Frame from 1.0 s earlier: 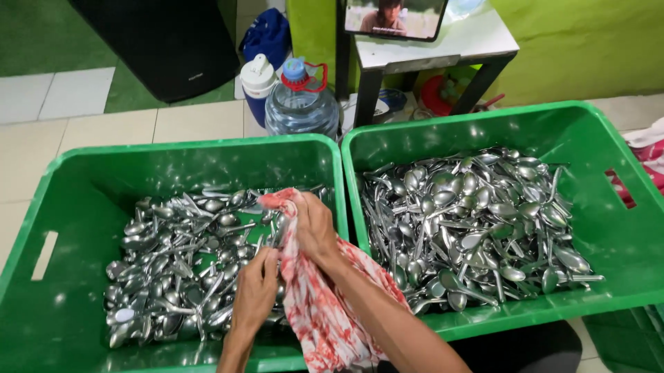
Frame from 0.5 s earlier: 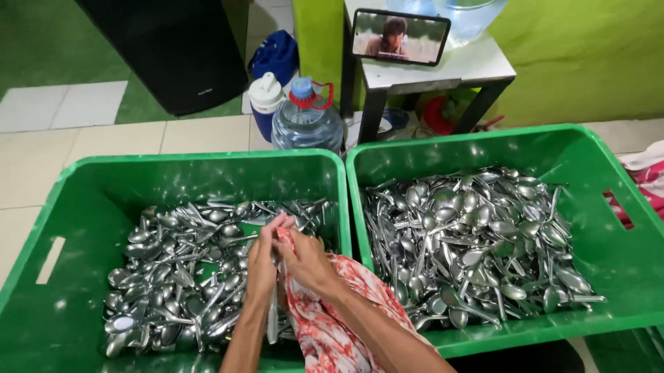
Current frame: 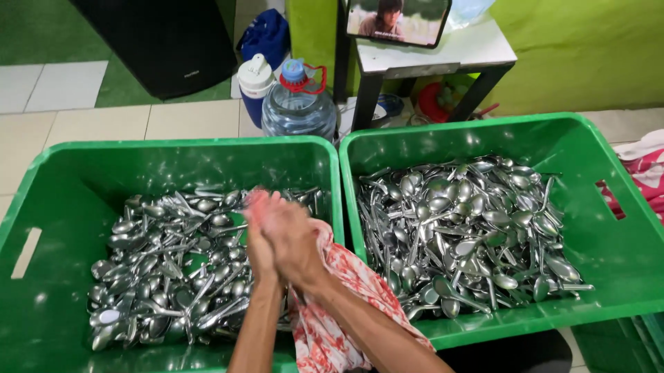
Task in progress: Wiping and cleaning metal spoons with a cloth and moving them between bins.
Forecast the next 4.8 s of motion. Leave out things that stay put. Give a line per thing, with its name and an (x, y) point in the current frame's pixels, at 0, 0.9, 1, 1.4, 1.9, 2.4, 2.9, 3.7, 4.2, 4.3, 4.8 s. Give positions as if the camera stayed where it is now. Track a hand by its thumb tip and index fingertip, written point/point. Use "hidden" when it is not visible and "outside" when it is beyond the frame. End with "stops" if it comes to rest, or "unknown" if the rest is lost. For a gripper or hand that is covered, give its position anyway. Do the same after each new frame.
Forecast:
red and white patterned cloth: (334, 306) (318, 300) (326, 300) (322, 294) (317, 297) (337, 300) (341, 299) (340, 298) (341, 300) stops
metal spoon: (250, 258) (229, 201) (255, 200) (287, 219) (264, 242) (226, 242) (202, 214) hidden hidden hidden hidden
left hand: (243, 210)/(268, 189) (234, 206)/(254, 219) (260, 216)/(284, 229) (285, 225)/(290, 234) (232, 209)/(257, 196) (186, 213)/(196, 212) (164, 225)/(165, 227) (171, 234)/(172, 227) (168, 237)/(172, 235) (169, 240)/(171, 239) (187, 227)/(181, 229)
right hand: (263, 210)/(248, 232) (292, 220)/(289, 222) (278, 219)/(273, 201) (295, 206)/(290, 202) (294, 199)/(290, 203) (252, 267)/(264, 269) (260, 252)/(270, 260) (264, 277)/(276, 278) (264, 282)/(277, 281) stops

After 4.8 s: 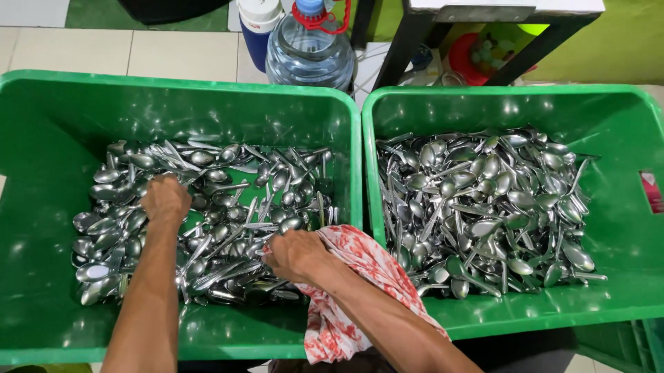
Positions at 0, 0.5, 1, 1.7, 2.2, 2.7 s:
red and white patterned cloth: (355, 285) (356, 284) (356, 283) (340, 284) (334, 283) (340, 276)
left hand: (183, 191)/(177, 192) (187, 187)/(181, 185) (184, 180)/(180, 180) (217, 202)/(238, 200) (246, 229)/(242, 223) (264, 215)/(272, 232)
right hand: (270, 263)/(285, 262) (269, 265)/(282, 263) (273, 265)/(285, 264) (296, 206)/(292, 195) (315, 173)/(314, 159) (287, 192)/(283, 188)

